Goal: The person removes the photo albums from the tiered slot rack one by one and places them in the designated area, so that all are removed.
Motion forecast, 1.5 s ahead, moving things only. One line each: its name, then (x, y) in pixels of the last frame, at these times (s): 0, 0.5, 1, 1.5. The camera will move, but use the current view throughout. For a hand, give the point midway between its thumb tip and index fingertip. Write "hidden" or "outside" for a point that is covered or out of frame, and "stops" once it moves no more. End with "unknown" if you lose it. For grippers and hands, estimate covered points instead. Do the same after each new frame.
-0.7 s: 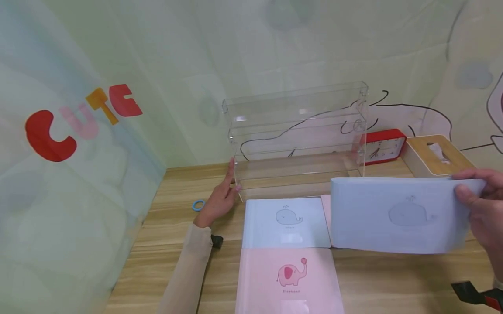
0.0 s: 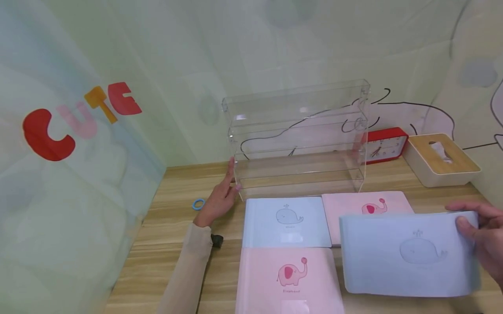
blue whale photo album: (410, 254) (410, 277) (404, 282) (398, 283)
right hand: (433, 207) (424, 221) (407, 233) (409, 236)

